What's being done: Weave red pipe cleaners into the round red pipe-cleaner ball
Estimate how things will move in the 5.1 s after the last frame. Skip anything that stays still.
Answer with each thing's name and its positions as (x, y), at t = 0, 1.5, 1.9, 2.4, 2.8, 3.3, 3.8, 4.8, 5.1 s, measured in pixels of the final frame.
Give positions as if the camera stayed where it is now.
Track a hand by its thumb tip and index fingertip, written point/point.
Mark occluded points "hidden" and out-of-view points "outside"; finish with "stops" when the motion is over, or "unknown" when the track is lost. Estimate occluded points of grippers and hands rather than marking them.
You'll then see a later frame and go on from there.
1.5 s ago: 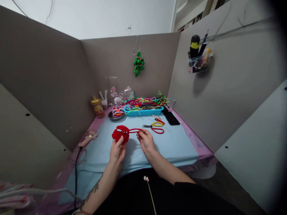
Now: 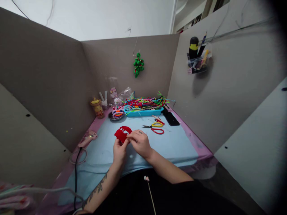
right hand: (129, 137)/(125, 139) (131, 136)/(131, 136) (132, 136)/(132, 137) (131, 137)/(129, 135) (131, 138)/(131, 139) (131, 137)/(132, 142) (130, 136)/(131, 139) (131, 139)/(131, 140) (131, 137)/(131, 137)

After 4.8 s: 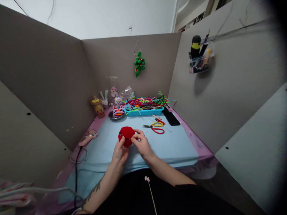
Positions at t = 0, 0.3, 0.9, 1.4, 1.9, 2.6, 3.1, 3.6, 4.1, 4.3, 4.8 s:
left hand: (125, 135)/(125, 131) (131, 139)/(129, 136) (127, 137)/(125, 131) (123, 134)/(123, 130) (122, 135)/(122, 130) (121, 134)/(121, 129) (121, 134)/(121, 129) (123, 135)/(123, 130) stops
right hand: (131, 138)/(131, 139) (131, 136)/(131, 137) (133, 137)/(132, 138) (134, 137)/(133, 138) (133, 137)/(132, 140) (134, 140)/(132, 141) (134, 135)/(136, 136) (131, 137)/(133, 138) (129, 140)/(126, 139) (130, 140)/(127, 141) (132, 140)/(129, 140)

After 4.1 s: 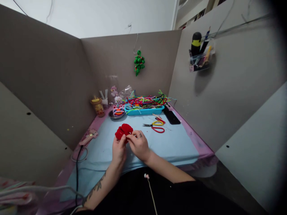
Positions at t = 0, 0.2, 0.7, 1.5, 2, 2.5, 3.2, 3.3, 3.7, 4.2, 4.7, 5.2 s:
right hand: (129, 140)/(126, 138) (130, 139)/(127, 141) (132, 139)/(129, 140) (132, 137)/(131, 137) (134, 137)/(132, 136) (134, 135)/(131, 137) (134, 138)/(132, 137) (134, 137)/(132, 138) (134, 137)/(134, 138) (133, 138)/(133, 139) (132, 139)/(132, 137) (131, 139)/(134, 137)

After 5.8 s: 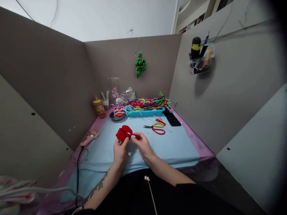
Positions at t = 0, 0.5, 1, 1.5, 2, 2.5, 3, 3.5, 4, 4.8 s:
left hand: (129, 137)/(125, 133) (124, 135)/(123, 133) (127, 136)/(126, 131) (131, 139)/(128, 134) (127, 137)/(127, 132) (128, 137)/(128, 132) (132, 139)/(131, 135) (128, 136)/(128, 135) stops
right hand: (132, 138)/(134, 135) (136, 136)/(137, 138) (138, 137)/(136, 134) (135, 137)/(133, 137) (137, 136)/(134, 136) (133, 138)/(131, 137) (135, 137)/(133, 138) (132, 140)/(130, 140) stops

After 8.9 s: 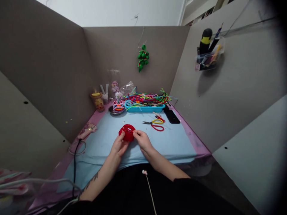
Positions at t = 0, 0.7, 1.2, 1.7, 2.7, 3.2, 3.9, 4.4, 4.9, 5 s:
red pipe-cleaner ball: (127, 133) (127, 134) (124, 134) (121, 132) (121, 130) (124, 129) (126, 131) (122, 130) stops
left hand: (126, 131)/(127, 129) (128, 133)/(128, 131) (127, 134)/(125, 130) (125, 133)/(122, 130) (126, 134)/(123, 131) (127, 136)/(124, 132) (129, 137)/(127, 134) (126, 135)/(123, 132) stops
right hand: (132, 134)/(131, 135) (132, 137)/(132, 137) (134, 137)/(132, 137) (129, 139)/(126, 134) (128, 139)/(128, 133) (130, 139)/(128, 135) (130, 137)/(128, 138) (132, 138)/(129, 133) stops

